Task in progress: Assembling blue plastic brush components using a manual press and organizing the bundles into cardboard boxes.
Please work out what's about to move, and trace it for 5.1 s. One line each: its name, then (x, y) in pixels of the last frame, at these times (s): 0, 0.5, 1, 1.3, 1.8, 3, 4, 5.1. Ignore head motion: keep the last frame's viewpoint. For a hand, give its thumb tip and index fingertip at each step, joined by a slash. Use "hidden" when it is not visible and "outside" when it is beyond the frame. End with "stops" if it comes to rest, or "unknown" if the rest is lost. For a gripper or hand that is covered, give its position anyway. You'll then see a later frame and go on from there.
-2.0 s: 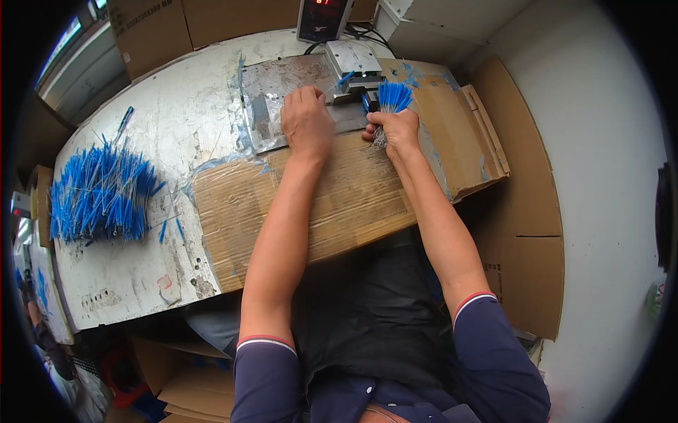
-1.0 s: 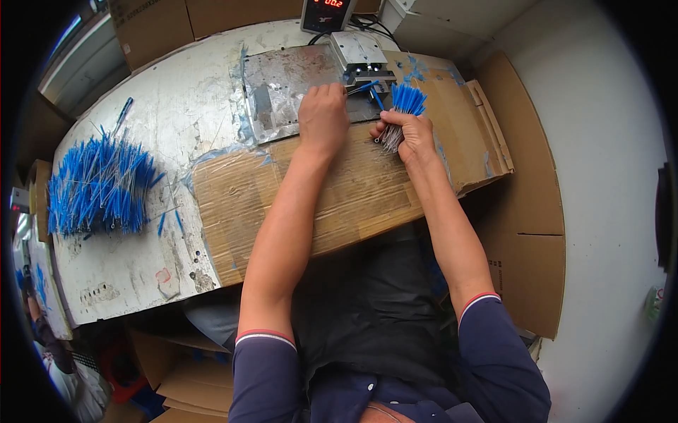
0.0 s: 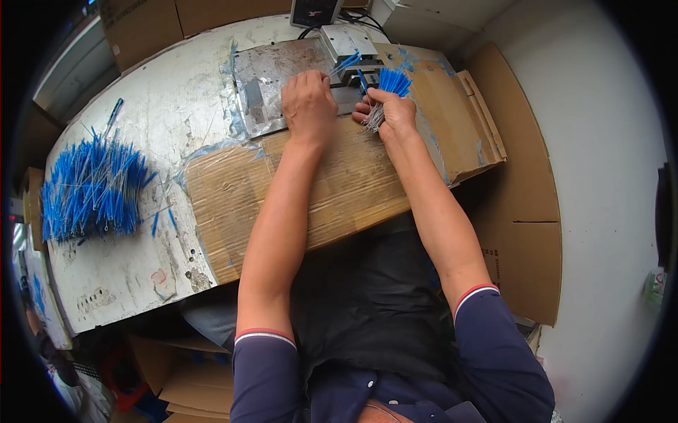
large bundle of blue wire brushes: (390, 93) (376, 97) (384, 102) (389, 104) (388, 95) (394, 100) (386, 107) (391, 98)
small bunch of blue wire brushes: (343, 66) (366, 69) (362, 65) (345, 58) (300, 54) (350, 79) (360, 64) (346, 70)
left hand: (327, 79)/(324, 78) (349, 84)/(345, 81) (343, 82)/(342, 79) (342, 83)/(341, 82) (304, 73)/(304, 70) (331, 95)/(336, 87) (345, 81)/(347, 78) (333, 85)/(333, 83)
right hand: (369, 90)/(371, 94) (356, 91)/(358, 96) (366, 101)/(367, 104) (361, 108)/(370, 102) (366, 103)/(373, 106) (379, 98)/(379, 100) (363, 110)/(365, 108) (373, 94)/(374, 95)

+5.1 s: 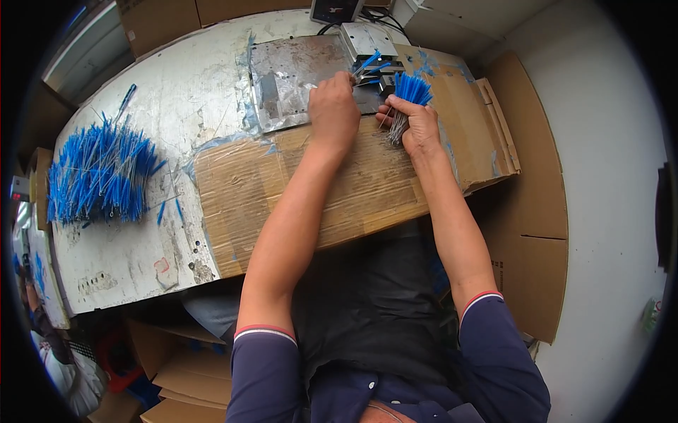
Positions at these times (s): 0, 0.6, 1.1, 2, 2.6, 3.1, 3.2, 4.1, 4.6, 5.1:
small bunch of blue wire brushes: (364, 69) (369, 76) (356, 59) (362, 63) (372, 75) (356, 60) (358, 61) (374, 69) (370, 77) (349, 56)
left hand: (351, 83)/(351, 81) (351, 89)/(353, 85) (342, 77)/(340, 74) (347, 78)/(346, 76) (349, 92)/(354, 84) (342, 76)/(337, 77) (342, 75)/(338, 76) (359, 82)/(353, 82) (353, 89)/(351, 86) (338, 78)/(335, 78)

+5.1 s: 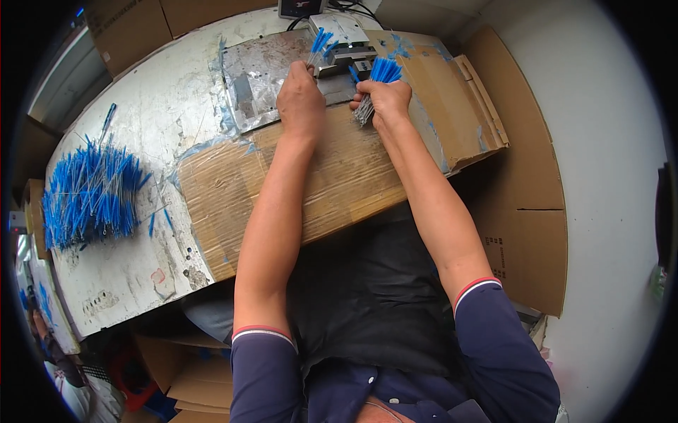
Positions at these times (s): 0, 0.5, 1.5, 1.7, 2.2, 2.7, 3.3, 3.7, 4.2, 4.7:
large bundle of blue wire brushes: (380, 81) (383, 75) (389, 84) (390, 78) (394, 74) (398, 84) (376, 82) (373, 85) (378, 81) (375, 77)
small bunch of blue wire brushes: (319, 48) (316, 45) (334, 61) (338, 57) (352, 72) (334, 59) (310, 57) (299, 56) (284, 54) (286, 55)
left hand: (311, 71)/(307, 72) (309, 65)/(304, 64) (320, 76)/(314, 77) (324, 77)/(321, 80) (336, 88)/(336, 89) (327, 83)/(329, 83) (312, 78)/(317, 76) (307, 75)/(311, 70) (292, 70)/(297, 70) (291, 72)/(296, 70)
right hand: (359, 83)/(364, 85) (357, 76)/(361, 78) (371, 76)/(374, 79) (371, 70)/(373, 69) (371, 67)/(377, 66) (377, 76)/(382, 74) (360, 81)/(362, 82) (355, 84)/(358, 86) stops

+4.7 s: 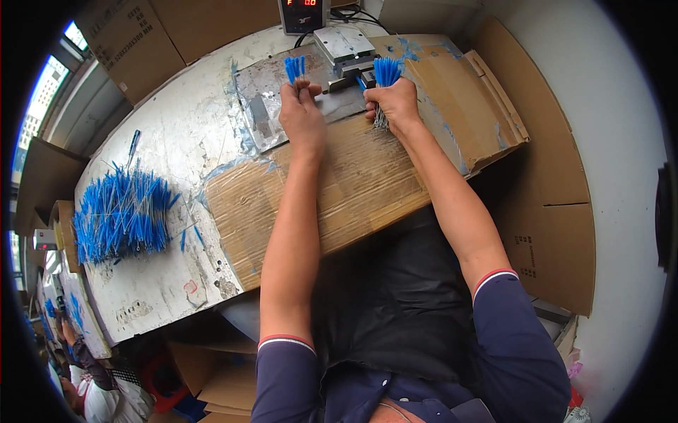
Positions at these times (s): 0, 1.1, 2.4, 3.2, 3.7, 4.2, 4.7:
large bundle of blue wire brushes: (386, 84) (392, 96) (393, 91) (384, 82) (383, 83) (392, 93) (386, 98)
small bunch of blue wire brushes: (296, 73) (346, 80) (341, 73) (321, 68) (340, 72) (344, 76) (338, 70)
left hand: (302, 89)/(307, 86) (329, 102)/(330, 91) (327, 90)/(325, 87) (312, 88)/(311, 87) (329, 88)/(324, 86) (333, 91)/(329, 87) (325, 90)/(324, 88)

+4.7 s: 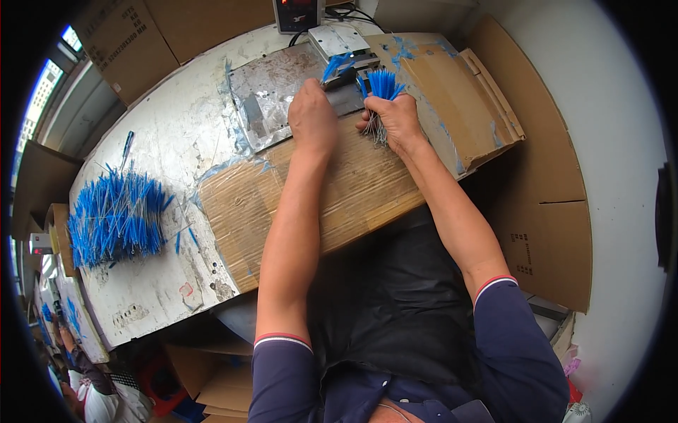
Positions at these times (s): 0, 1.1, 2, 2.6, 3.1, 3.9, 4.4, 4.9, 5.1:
large bundle of blue wire brushes: (382, 97) (384, 97) (369, 107) (387, 97) (386, 91) (397, 83) (391, 87) (397, 92) (385, 89)
small bunch of blue wire brushes: (334, 69) (291, 68) (304, 75) (234, 117) (224, 361) (199, 362) (206, 337) (233, 207) (254, 96)
left hand: (321, 90)/(319, 87) (313, 81)/(312, 78) (327, 84)/(327, 85) (263, 110)/(266, 105) (230, 348)/(233, 345) (200, 358)/(202, 348) (212, 328)/(210, 317) (254, 204)/(265, 191) (273, 98)/(285, 93)
right hand: (365, 100)/(367, 100) (364, 100)/(368, 94) (350, 111)/(353, 110) (364, 94)/(369, 94) (365, 88)/(367, 91) (380, 79)/(379, 83) (367, 92)/(369, 90) (374, 100)/(382, 99) (364, 101)/(369, 103)

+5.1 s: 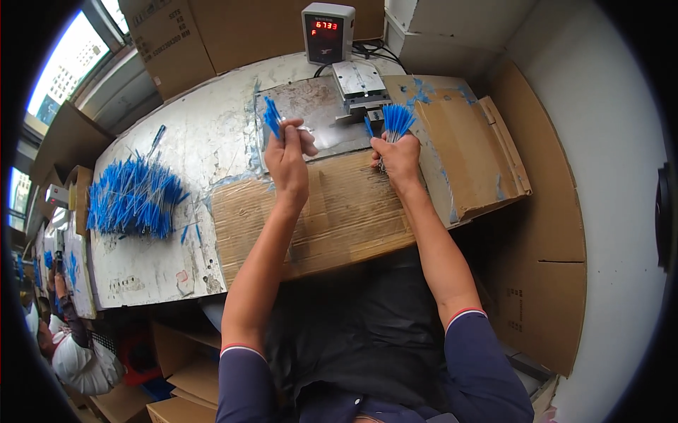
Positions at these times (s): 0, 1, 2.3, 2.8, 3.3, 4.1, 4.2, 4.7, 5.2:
large bundle of blue wire brushes: (395, 130) (403, 128) (403, 132) (402, 134) (400, 134) (402, 143) (402, 142) (394, 132) (394, 133)
small bunch of blue wire brushes: (273, 121) (339, 110) (334, 105) (334, 107) (344, 111) (356, 118) (356, 118) (339, 107) (352, 112)
left hand: (289, 126)/(301, 122) (326, 124)/(329, 115) (325, 123)/(324, 117) (326, 122)/(325, 116) (328, 126)/(331, 119) (337, 128)/(340, 123) (338, 128)/(341, 122) (329, 126)/(327, 120) (337, 128)/(335, 117)
right hand: (374, 140)/(378, 142) (386, 127)/(387, 129) (381, 138)/(387, 139) (380, 139)/(386, 141) (380, 133)/(387, 135) (385, 143)/(390, 140) (383, 144)/(389, 141) (376, 138)/(382, 135) (378, 133)/(381, 133)

